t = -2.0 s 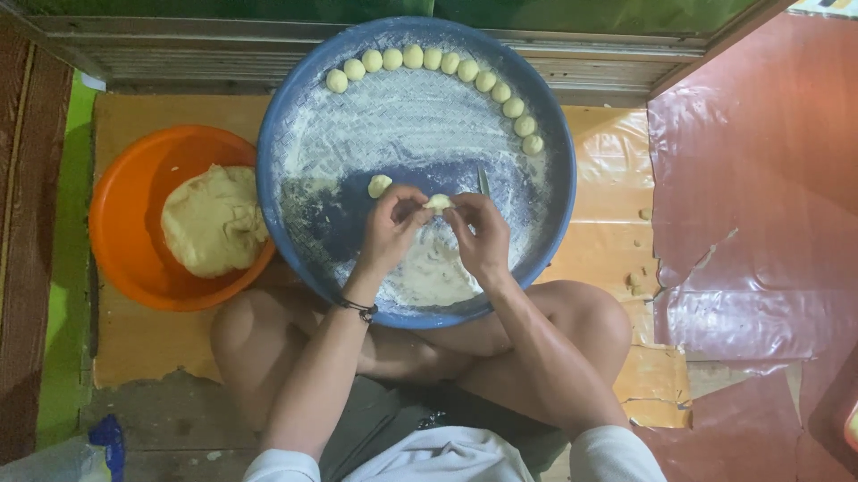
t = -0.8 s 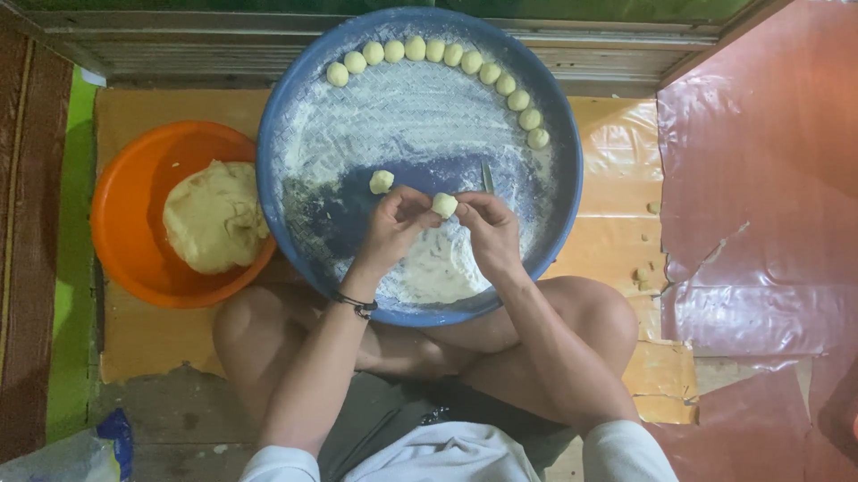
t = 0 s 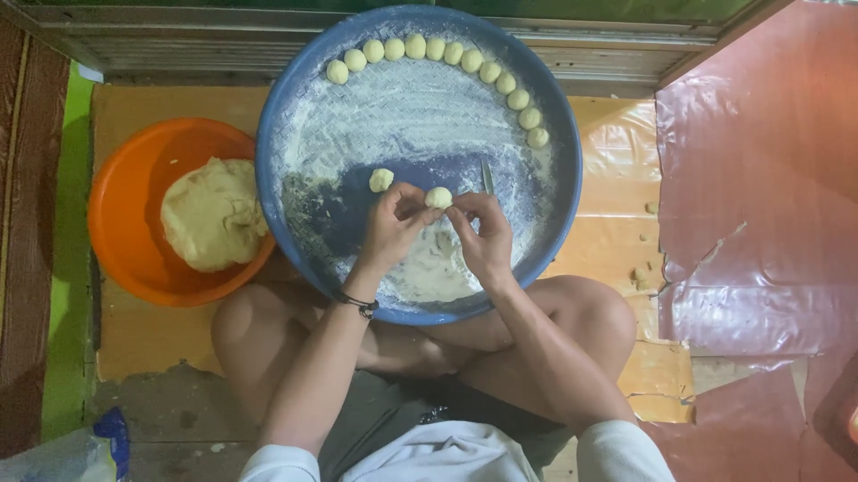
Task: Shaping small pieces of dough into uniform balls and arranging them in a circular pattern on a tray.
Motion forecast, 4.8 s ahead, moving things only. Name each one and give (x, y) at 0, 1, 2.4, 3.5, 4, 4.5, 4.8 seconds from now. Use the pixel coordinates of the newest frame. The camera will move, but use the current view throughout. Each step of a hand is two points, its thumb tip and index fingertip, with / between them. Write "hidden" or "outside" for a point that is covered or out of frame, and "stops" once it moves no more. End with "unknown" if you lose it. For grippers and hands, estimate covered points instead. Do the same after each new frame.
left hand: (443, 213)/(428, 204) (439, 215)/(432, 209) (437, 212)/(440, 192) (441, 215)/(438, 192) (439, 212)/(437, 187) (440, 212)/(439, 190) (442, 217)/(439, 195)

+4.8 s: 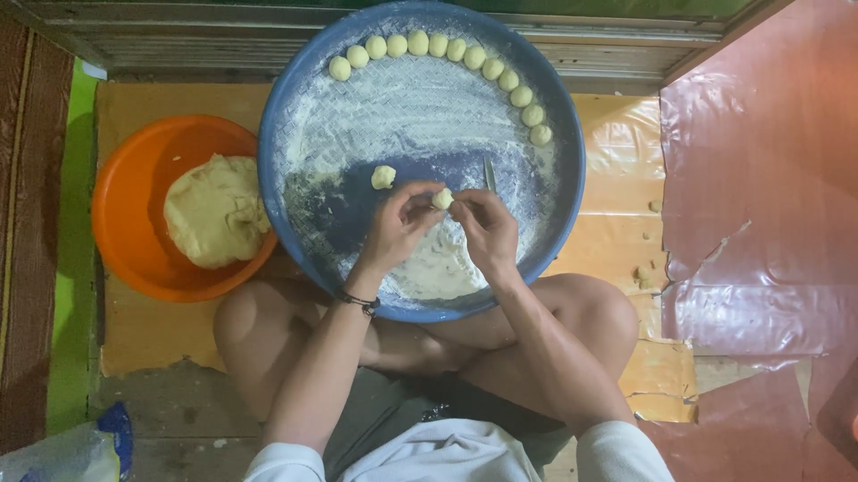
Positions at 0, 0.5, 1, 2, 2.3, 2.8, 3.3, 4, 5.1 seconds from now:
smooth dough ball: (442, 198) (440, 198) (443, 199) (434, 202) (432, 198) (414, 222) (401, 210) (390, 209) (398, 206)
left hand: (444, 211)/(442, 189) (445, 213)/(440, 185) (435, 205)/(443, 185) (429, 194)/(438, 183) (433, 201)/(434, 191) (415, 185)/(433, 186) (394, 173)/(408, 196) (368, 169)/(389, 185) (360, 166)/(403, 142)
right hand: (455, 203)/(457, 195) (458, 202)/(456, 195) (451, 205)/(457, 195) (441, 209)/(445, 190) (443, 207)/(448, 186) (454, 204)/(449, 191) (460, 204)/(455, 191) (457, 204)/(450, 195) (395, 213)/(394, 187)

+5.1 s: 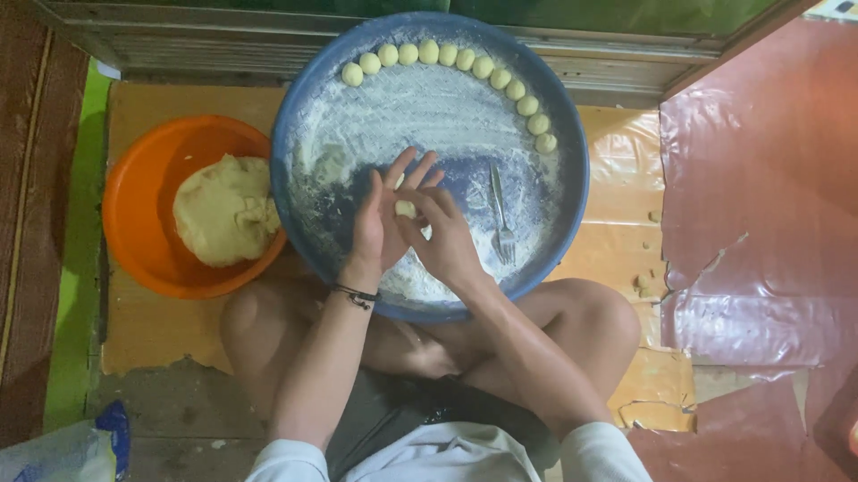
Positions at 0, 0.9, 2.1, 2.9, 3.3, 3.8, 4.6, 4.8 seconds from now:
smooth dough ball: (405, 209) (400, 212) (459, 270) (428, 264) hidden hidden (412, 274) (424, 281)
left hand: (370, 168)/(411, 147) (392, 182)/(407, 138) (435, 220)/(478, 190) (381, 215)/(434, 188) (406, 232)/(459, 202) (423, 259)/(485, 235) (352, 214)/(412, 162) (368, 218)/(438, 173)
right hand: (401, 216)/(401, 190) (465, 212)/(470, 177) (572, 277)/(582, 190) (429, 276)/(422, 242) (418, 299)/(416, 231) (404, 334)/(391, 251) (437, 296)/(447, 244) (423, 292)/(414, 265)

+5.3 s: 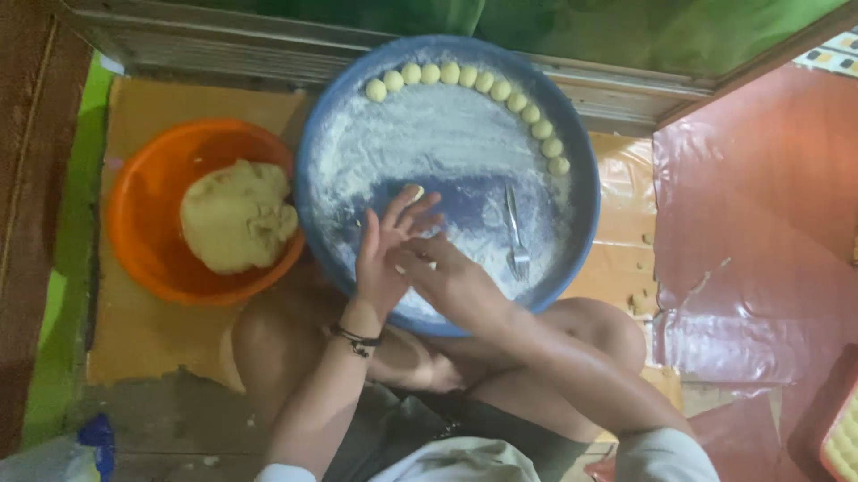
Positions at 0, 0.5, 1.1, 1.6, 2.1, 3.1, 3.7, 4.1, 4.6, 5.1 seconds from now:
smooth dough ball: (416, 266) (360, 91) (369, 91) stops
small rough dough lump: (417, 194) (417, 194) (417, 194) (481, 181) (409, 223) (432, 200) stops
large ragged dough chunk: hidden hidden hidden hidden hidden hidden hidden hidden (255, 189) (433, 117)
left hand: (366, 208)/(415, 186) (389, 209)/(377, 211) (388, 208)/(378, 211) (407, 222)/(406, 210) (406, 235)/(408, 200) (236, 184)/(211, 161) (263, 190)/(217, 172) (260, 193)/(231, 169) (248, 200)/(231, 177) (267, 197)/(217, 182)
right hand: (410, 272)/(396, 258) (362, 99)/(356, 86) (358, 114)/(354, 92) (483, 175)/(484, 168) (416, 218)/(426, 216) (232, 164)/(257, 141) (250, 213)/(242, 158) (278, 192)/(255, 178) (292, 198)/(268, 183) (422, 184)/(444, 130)

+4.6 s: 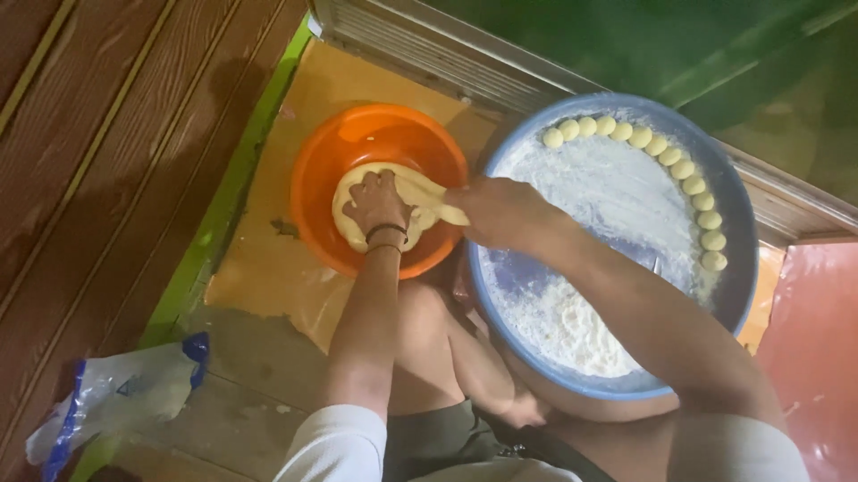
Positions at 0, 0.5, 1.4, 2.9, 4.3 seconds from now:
large ragged dough chunk: (449, 209) (660, 202) (580, 241) (611, 282) (592, 256)
left hand: (397, 204)/(389, 180) (416, 206)/(378, 181) (625, 278)/(593, 222) (616, 289)/(621, 270) (661, 349)/(695, 304)
right hand: (474, 225)/(452, 204) (608, 251)/(653, 211) (540, 293)/(547, 269) (619, 296)/(619, 275) (669, 330)/(660, 298)

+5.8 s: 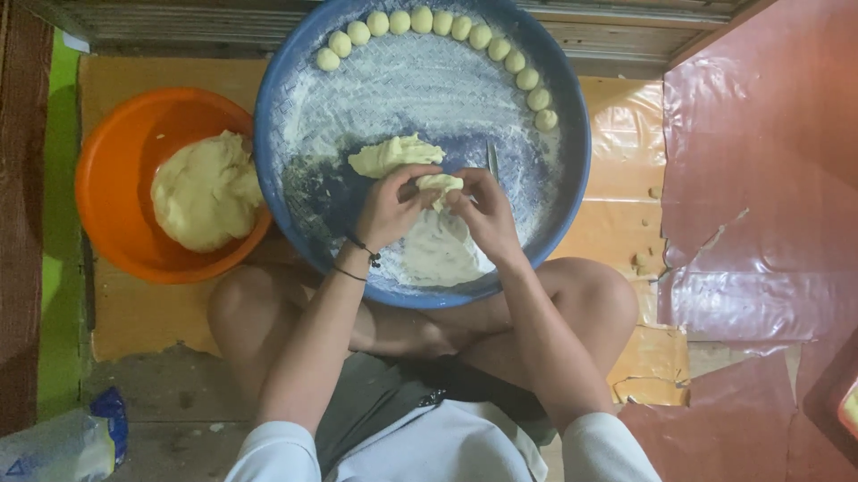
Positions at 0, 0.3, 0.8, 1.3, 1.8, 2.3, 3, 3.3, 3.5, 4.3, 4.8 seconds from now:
left hand: (425, 192)/(440, 172) (429, 185)/(432, 175) (420, 173)/(422, 163) (433, 189)/(437, 173) (429, 198)/(434, 172) (434, 193)/(432, 181) (434, 192)/(433, 174) (448, 208)/(440, 158) (442, 197)/(446, 177) (442, 198)/(444, 181) (438, 196)/(440, 187)
right hand: (449, 191)/(453, 180) (461, 185)/(462, 173) (467, 184)/(461, 173) (474, 178)/(472, 167) (441, 199)/(444, 172) (453, 194)/(460, 174) (460, 190)/(455, 174) (458, 189)/(452, 177) (459, 191)/(452, 183) (453, 195)/(447, 190) (449, 200)/(443, 183)

